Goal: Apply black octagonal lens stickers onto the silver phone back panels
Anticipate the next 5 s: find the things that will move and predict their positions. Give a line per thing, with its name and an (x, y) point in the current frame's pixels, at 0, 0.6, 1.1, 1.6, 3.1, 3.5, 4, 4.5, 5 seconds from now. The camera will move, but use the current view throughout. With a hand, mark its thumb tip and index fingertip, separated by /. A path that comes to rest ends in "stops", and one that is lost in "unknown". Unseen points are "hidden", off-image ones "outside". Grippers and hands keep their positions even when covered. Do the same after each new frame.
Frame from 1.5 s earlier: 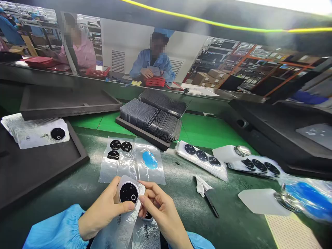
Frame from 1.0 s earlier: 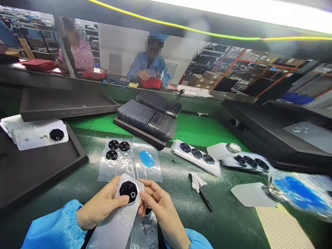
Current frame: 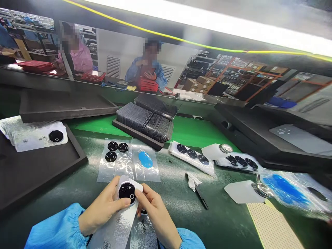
silver phone back panel: (117, 219) (115, 218) (113, 216) (113, 217) (120, 215) (119, 196) (75, 165) (40, 141) (41, 142)
silver phone back panel: (144, 234) (144, 234) (144, 234) (144, 234) (144, 234) (144, 234) (144, 234) (143, 229) (135, 234)
left hand: (132, 199)/(130, 184) (131, 198)/(130, 182) (132, 198)/(137, 190) (132, 200)/(135, 192) (130, 190)/(124, 193) (115, 195)/(115, 196) unknown
right hand: (133, 190)/(134, 197) (139, 188)/(134, 202) (140, 185)/(135, 198) (138, 187)/(134, 197) (134, 184)/(137, 196) (127, 184)/(123, 187) (147, 185)/(143, 176) (149, 220)/(144, 190) (140, 227)/(138, 199)

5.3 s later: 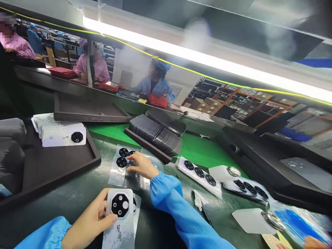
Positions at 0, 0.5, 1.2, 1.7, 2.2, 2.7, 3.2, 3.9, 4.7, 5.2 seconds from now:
silver phone back panel: (119, 223) (101, 218) (100, 219) (120, 217) (145, 198) (146, 194) (146, 193) (146, 194) (145, 196) (144, 197)
black octagonal lens sticker: (121, 162) (122, 163) (120, 163) (133, 161) (168, 181) (167, 185) (166, 184) (165, 184) (153, 180) (144, 187)
left hand: (122, 215)/(122, 194) (108, 205)/(108, 189) (106, 207)/(107, 191) (122, 207)/(126, 186) (140, 195)/(142, 176) (140, 193)/(142, 177) (141, 193)/(143, 177) (140, 193)/(142, 178) (138, 195)/(142, 178) (137, 197)/(143, 180)
right hand: (128, 170)/(128, 160) (122, 171)/(124, 159) (125, 169)/(117, 161) (133, 169)/(132, 156) (168, 186)/(167, 175) (167, 190)/(166, 179) (167, 188)/(165, 178) (166, 188)/(163, 179) (154, 187)/(153, 174) (147, 196)/(144, 180)

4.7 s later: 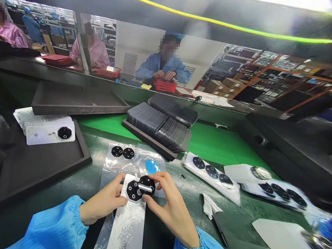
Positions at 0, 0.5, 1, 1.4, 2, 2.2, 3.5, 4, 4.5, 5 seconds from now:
silver phone back panel: (129, 216) (130, 217) (129, 217) (129, 218) (128, 220) (127, 220) (119, 219) (117, 219) (117, 221) (115, 224)
black octagonal lens sticker: (147, 185) (136, 194) (136, 194) (136, 194) (136, 195) (137, 195) (130, 191) (129, 192) (131, 197) (128, 202)
left hand: (127, 204)/(135, 181) (126, 207)/(136, 184) (126, 207)/(136, 185) (126, 208)/(136, 187) (128, 208)/(137, 187) (132, 191)/(135, 180) (138, 200)/(133, 181) (137, 199)/(134, 182) (132, 203)/(134, 180) (129, 195)/(132, 183)
right hand: (148, 193)/(147, 179) (140, 203)/(137, 185) (140, 205)/(136, 186) (140, 205)/(136, 187) (141, 205)/(136, 188) (140, 204)/(136, 186) (142, 191)/(138, 182) (141, 190)/(138, 182) (139, 192)/(139, 199) (134, 193)/(138, 204)

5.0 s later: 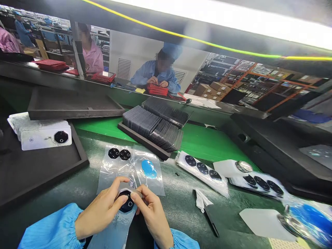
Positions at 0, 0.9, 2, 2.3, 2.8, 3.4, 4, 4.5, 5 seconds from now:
silver phone back panel: (114, 223) (110, 217) (110, 211) (113, 210) (92, 165) (45, 140) (44, 138) (46, 137) (46, 137)
silver phone back panel: (108, 238) (108, 238) (108, 238) (108, 238) (108, 238) (108, 238) (108, 238) (104, 246) (107, 244)
black octagonal lens sticker: (126, 201) (129, 194) (128, 187) (128, 185) (102, 161) (60, 141) (59, 138) stops
left hand: (127, 194)/(130, 183) (126, 197)/(122, 196) (124, 185)/(126, 186) (126, 190)/(121, 186) (89, 163)/(88, 166) (52, 144)/(61, 134) (51, 140)/(57, 123) (114, 231)/(119, 202) (114, 236)/(118, 205)
right hand: (131, 191)/(136, 203) (135, 186)/(134, 192) (130, 194)/(131, 188) (126, 195)/(131, 179) (137, 193)/(138, 172) (138, 185)/(134, 179) (129, 162)/(127, 156) (122, 153)/(125, 149) (124, 161)/(123, 151)

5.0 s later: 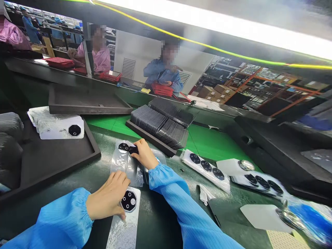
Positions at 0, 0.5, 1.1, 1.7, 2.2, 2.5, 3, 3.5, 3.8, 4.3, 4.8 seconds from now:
silver phone back panel: (124, 221) (131, 216) (143, 192) (142, 180) (141, 178) (142, 178) (143, 179) (142, 179) (143, 186) (148, 194) (147, 194)
black octagonal lens sticker: (133, 150) (133, 151) (168, 163) (164, 174) (164, 174) (164, 174) (165, 174) (164, 174) (165, 175) (152, 181) (152, 181)
left hand: (126, 219)/(129, 193) (132, 213)/(136, 183) (141, 183)/(142, 167) (139, 179)/(141, 167) (140, 175)/(141, 166) (140, 176)/(142, 166) (140, 176)/(143, 166) (140, 176)/(142, 166) (143, 182)/(145, 171) (147, 188)/(150, 179) (147, 187)/(151, 178)
right hand: (132, 155)/(132, 146) (131, 157)/(130, 146) (165, 167)/(167, 158) (162, 181)/(163, 170) (163, 181)/(164, 170) (163, 181)/(164, 170) (163, 180)/(165, 169) (163, 179)/(164, 169) (162, 181)/(164, 169) (150, 189)/(153, 175) (149, 189)/(152, 175)

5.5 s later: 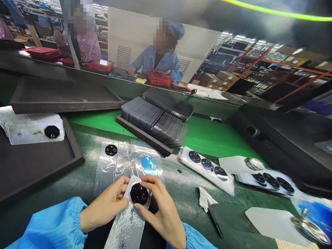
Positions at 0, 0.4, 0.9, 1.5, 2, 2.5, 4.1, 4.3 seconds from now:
silver phone back panel: (128, 216) (127, 219) (120, 222) (117, 219) (117, 220) (118, 221) (62, 157) (30, 141)
black octagonal lens sticker: (139, 194) (139, 195) (136, 194) (133, 191) (131, 191) (133, 192) (79, 152) (45, 141)
left hand: (132, 201)/(139, 188) (131, 198)/(135, 194) (130, 190)/(130, 193) (131, 182)/(129, 189) (136, 200)/(131, 187) (136, 198)/(134, 189) (72, 157)/(75, 157) (40, 142)/(40, 144)
right hand: (137, 202)/(140, 185) (135, 203)/(139, 188) (132, 203)/(136, 189) (137, 197)/(140, 178) (144, 189)/(139, 181) (147, 189)/(141, 183) unknown

